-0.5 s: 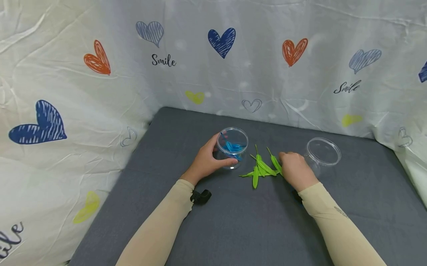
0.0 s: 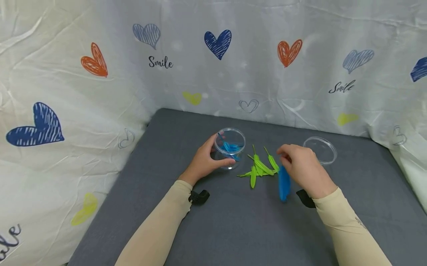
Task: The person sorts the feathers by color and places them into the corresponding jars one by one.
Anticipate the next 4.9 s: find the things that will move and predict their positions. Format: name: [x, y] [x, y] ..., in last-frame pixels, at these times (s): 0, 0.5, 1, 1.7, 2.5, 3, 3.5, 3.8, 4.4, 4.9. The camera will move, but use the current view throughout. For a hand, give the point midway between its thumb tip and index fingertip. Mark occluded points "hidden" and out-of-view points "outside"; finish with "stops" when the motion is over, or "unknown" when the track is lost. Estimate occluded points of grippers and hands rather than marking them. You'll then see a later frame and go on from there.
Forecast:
blue feather: [284, 183] [270, 157] [252, 135] [238, 130] [233, 144] [227, 147] [233, 145] stops
right hand: [265, 156] [253, 137] [235, 115] [222, 107] [217, 129] [215, 137] [253, 134] [306, 136] [305, 147] [297, 147]

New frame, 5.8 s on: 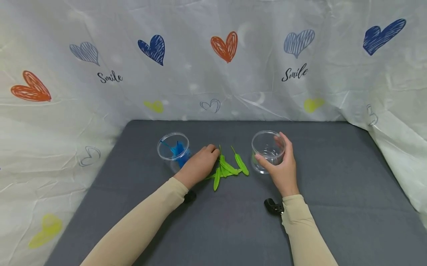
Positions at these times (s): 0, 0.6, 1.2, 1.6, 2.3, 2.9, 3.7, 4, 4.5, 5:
green feather: [230, 168] [229, 168] [242, 138] [258, 142] [261, 149] [263, 151] [260, 159] stops
left hand: [204, 156] [204, 157] [212, 134] [231, 131] [240, 136] [242, 139] [231, 138] [217, 146] [206, 161] [204, 162]

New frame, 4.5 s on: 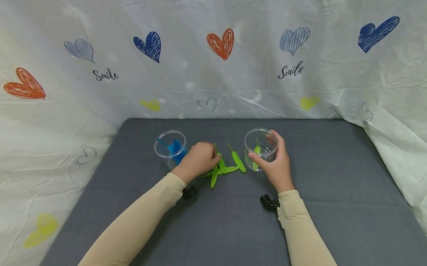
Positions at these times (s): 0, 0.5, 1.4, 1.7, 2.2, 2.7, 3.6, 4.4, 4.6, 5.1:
green feather: [214, 177] [214, 176] [212, 176] [214, 170] [227, 153] [251, 140] hidden [255, 159] stops
left hand: [203, 159] [201, 160] [205, 160] [205, 153] [219, 138] [245, 119] [253, 130] [241, 135] [234, 133] [214, 150]

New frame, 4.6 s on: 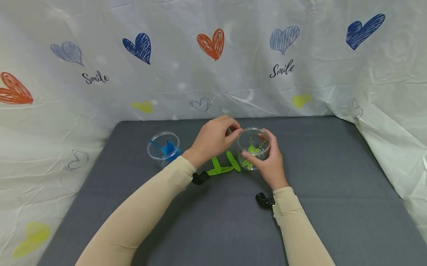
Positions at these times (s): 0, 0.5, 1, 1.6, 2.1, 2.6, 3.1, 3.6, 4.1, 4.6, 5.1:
green feather: [223, 170] [223, 170] [223, 170] [220, 170] [220, 171] [221, 166] [225, 142] [247, 141] [252, 145] [254, 147] [253, 150]
left hand: [228, 133] [208, 150] [192, 173] [186, 178] [184, 177] [185, 171] [185, 149] [205, 140] [220, 141] [227, 142] [216, 136]

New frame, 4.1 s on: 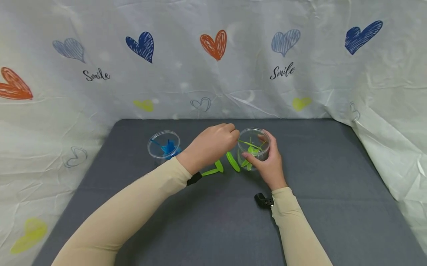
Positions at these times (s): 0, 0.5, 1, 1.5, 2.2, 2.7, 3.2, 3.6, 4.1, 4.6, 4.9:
green feather: [210, 172] [210, 172] [210, 172] [210, 172] [210, 172] [210, 172] [209, 172] [211, 177] [210, 176] [215, 161] [221, 146]
left hand: [221, 141] [228, 142] [217, 135] [205, 142] [191, 167] [184, 176] [185, 177] [182, 180] [180, 180] [184, 165] [190, 150]

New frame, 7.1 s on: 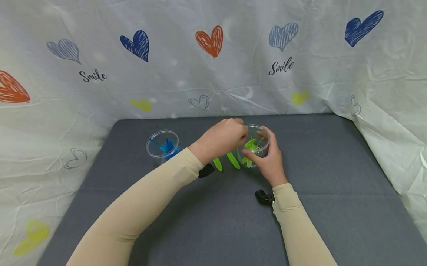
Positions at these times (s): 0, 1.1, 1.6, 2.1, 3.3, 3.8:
green feather: [218, 163] [218, 163] [216, 162] [216, 162] [207, 161] [221, 144]
left hand: [228, 140] [200, 141] [197, 145] [197, 146] [200, 142] [210, 121]

